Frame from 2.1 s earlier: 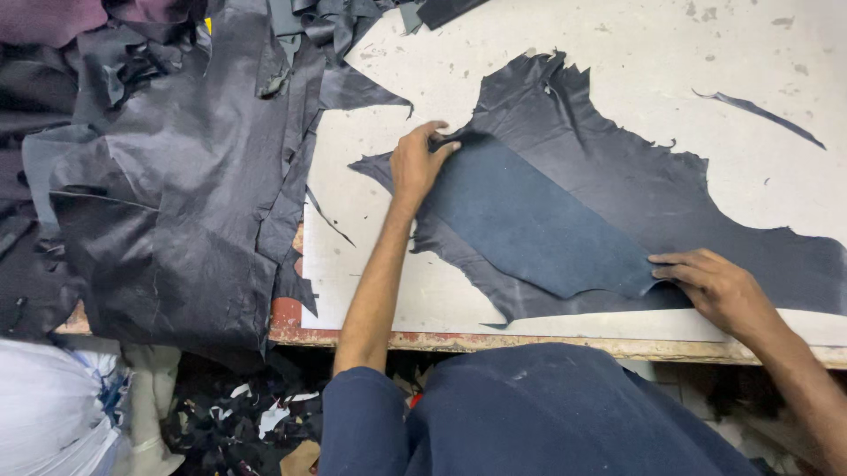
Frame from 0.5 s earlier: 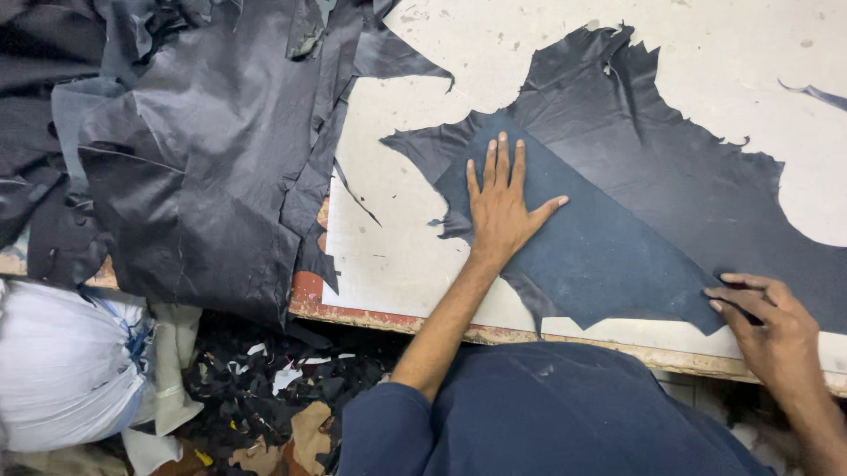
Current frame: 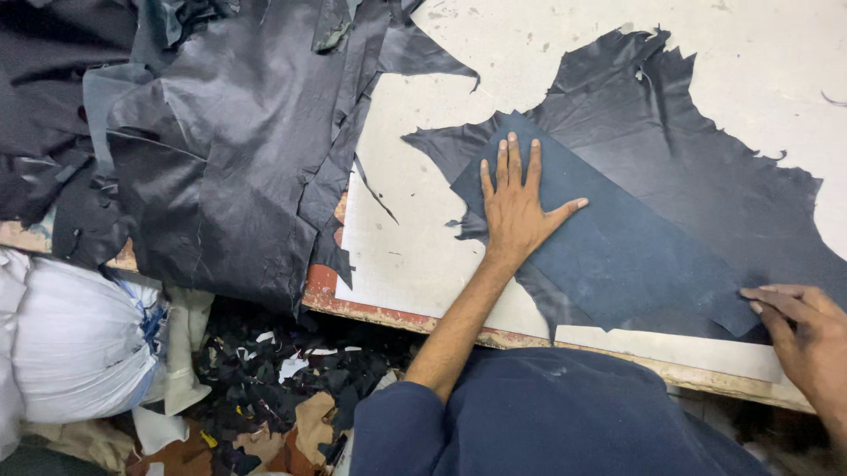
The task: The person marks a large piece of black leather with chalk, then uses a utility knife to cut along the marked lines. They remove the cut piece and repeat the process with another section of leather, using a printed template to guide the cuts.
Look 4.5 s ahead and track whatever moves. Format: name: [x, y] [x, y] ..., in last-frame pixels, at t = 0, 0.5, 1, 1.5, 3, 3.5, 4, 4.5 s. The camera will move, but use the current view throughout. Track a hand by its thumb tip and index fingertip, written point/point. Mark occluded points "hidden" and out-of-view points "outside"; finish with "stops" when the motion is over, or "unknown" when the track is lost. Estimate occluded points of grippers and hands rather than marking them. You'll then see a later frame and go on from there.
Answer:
left hand: [584, 204]/[531, 141] [584, 205]/[533, 141] [576, 203]/[528, 141] [568, 198]/[522, 136] [563, 194]/[516, 134] [580, 195]/[525, 162] [573, 191]/[517, 159] [571, 198]/[516, 162]
right hand: [755, 303]/[752, 297] [761, 321]/[757, 304] [755, 357]/[731, 327] [765, 357]/[753, 335] [715, 345]/[705, 306] [721, 345]/[711, 310] [723, 342]/[714, 309] [757, 354]/[752, 325]

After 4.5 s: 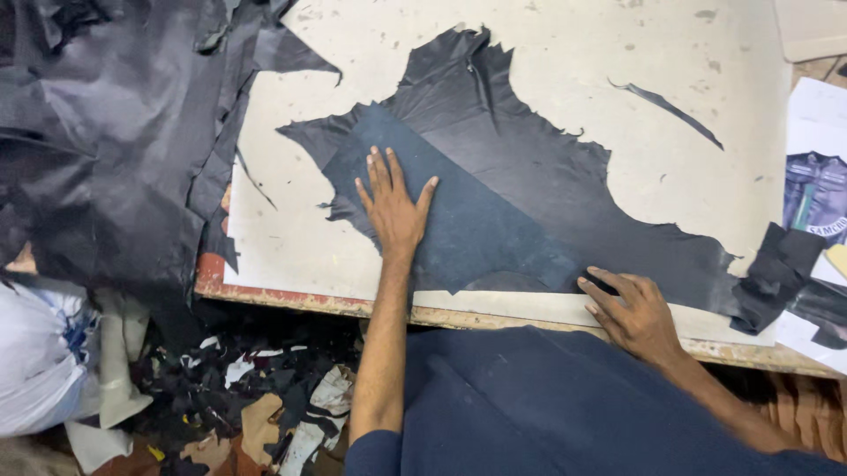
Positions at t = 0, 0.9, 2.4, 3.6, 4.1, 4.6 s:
left hand: [436, 180]/[385, 150] [436, 178]/[384, 153] [413, 143]/[367, 122] [424, 143]/[377, 117] stops
right hand: [588, 307]/[582, 282] [576, 315]/[576, 274] [458, 131]/[449, 112] [368, 98]/[378, 85] [365, 78]/[365, 68] [475, 229]/[458, 193]

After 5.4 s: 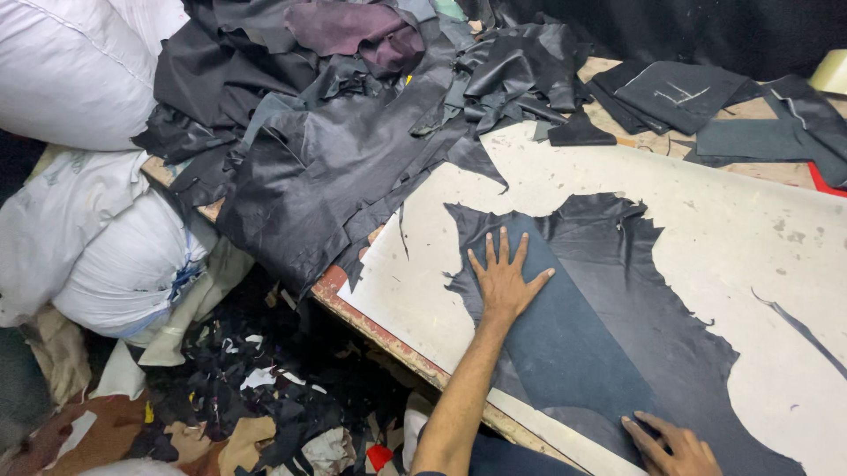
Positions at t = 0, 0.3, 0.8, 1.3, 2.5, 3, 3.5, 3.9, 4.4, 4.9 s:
teal utility knife: hidden hidden hidden hidden outside outside outside [548, 239] [540, 231] [557, 253]
left hand: [553, 272]/[523, 234] [534, 257]/[508, 226] [451, 221]/[436, 200] [547, 333]/[532, 296] [535, 307]/[520, 275] [534, 289]/[512, 254] [545, 287]/[516, 241] [551, 294]/[522, 235] [554, 296]/[526, 228] [551, 296]/[526, 224]
right hand: [645, 453]/[624, 421] [645, 451]/[623, 420] [653, 461]/[618, 422] [651, 464]/[622, 430] outside/[825, 456] outside [843, 368]/outside [544, 243]/[549, 231] [535, 236]/[535, 227] [555, 262]/[550, 249]

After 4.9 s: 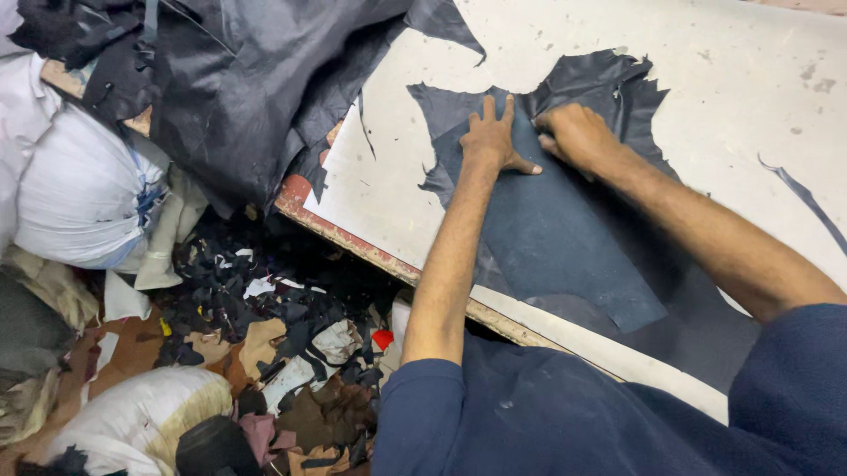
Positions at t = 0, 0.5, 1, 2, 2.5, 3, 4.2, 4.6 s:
teal utility knife: [543, 128] [636, 259] [685, 330] [619, 359] [649, 421] [596, 282] [598, 288] [620, 311]
left hand: [536, 177]/[508, 95] [536, 176]/[507, 94] [534, 175]/[503, 91] [618, 329]/[660, 321] [626, 302]/[677, 299] [521, 276]/[522, 251] [522, 284]/[522, 251] [520, 284]/[522, 251]
right hand: [541, 139]/[536, 123] [632, 270]/[624, 248] [684, 352]/[669, 315] [630, 345]/[660, 340] [648, 395]/[667, 378] [630, 298]/[584, 272] [614, 291]/[586, 275] [630, 319]/[609, 298]

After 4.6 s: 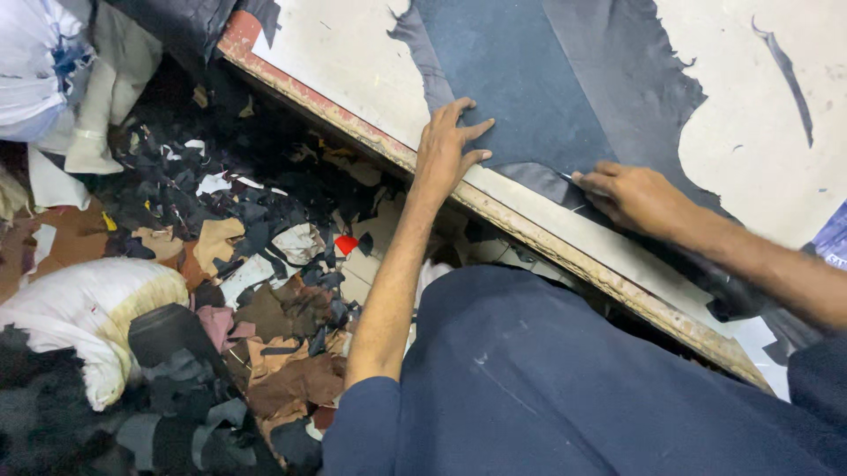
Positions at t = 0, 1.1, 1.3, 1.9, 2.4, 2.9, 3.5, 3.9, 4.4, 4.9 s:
teal utility knife: [582, 181] [451, 15] outside [436, 27] [523, 216] [502, 28] outside outside [537, 72] [697, 222]
left hand: [486, 160]/[492, 122] [431, 23]/outside [428, 30]/outside [429, 30]/outside [427, 24]/outside [438, 1]/outside [440, 21]/outside [439, 26]/outside outside outside
right hand: [589, 198]/[573, 177] [450, 30]/[451, 6] [429, 11]/outside [434, 40]/[432, 15] [515, 231]/[510, 211] [505, 48]/[505, 17] outside outside [548, 89]/[542, 62] [692, 239]/[704, 218]

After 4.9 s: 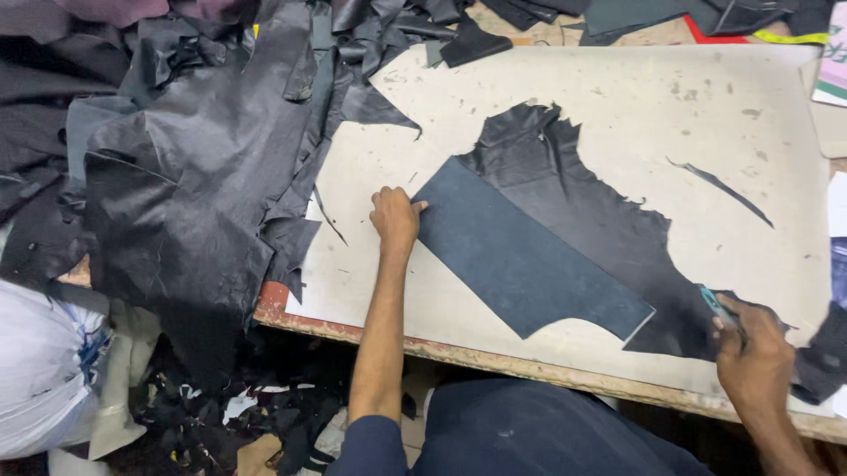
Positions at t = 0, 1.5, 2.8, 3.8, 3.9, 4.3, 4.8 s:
blue-grey leather pattern template: [523, 254] [580, 285] outside outside stops
irregular black leather hide: [609, 225] [609, 225] [609, 225] [616, 246] [655, 278] [702, 265] outside
teal utility knife: [720, 309] [742, 295] hidden [800, 240] stops
left hand: [424, 205]/[405, 202] [499, 255]/[476, 227] outside [524, 160]/[516, 157] [615, 216]/[608, 206] [668, 238]/[674, 220] [504, 82]/[507, 40]
right hand: [725, 324]/[724, 304] [740, 304]/[727, 281] unknown

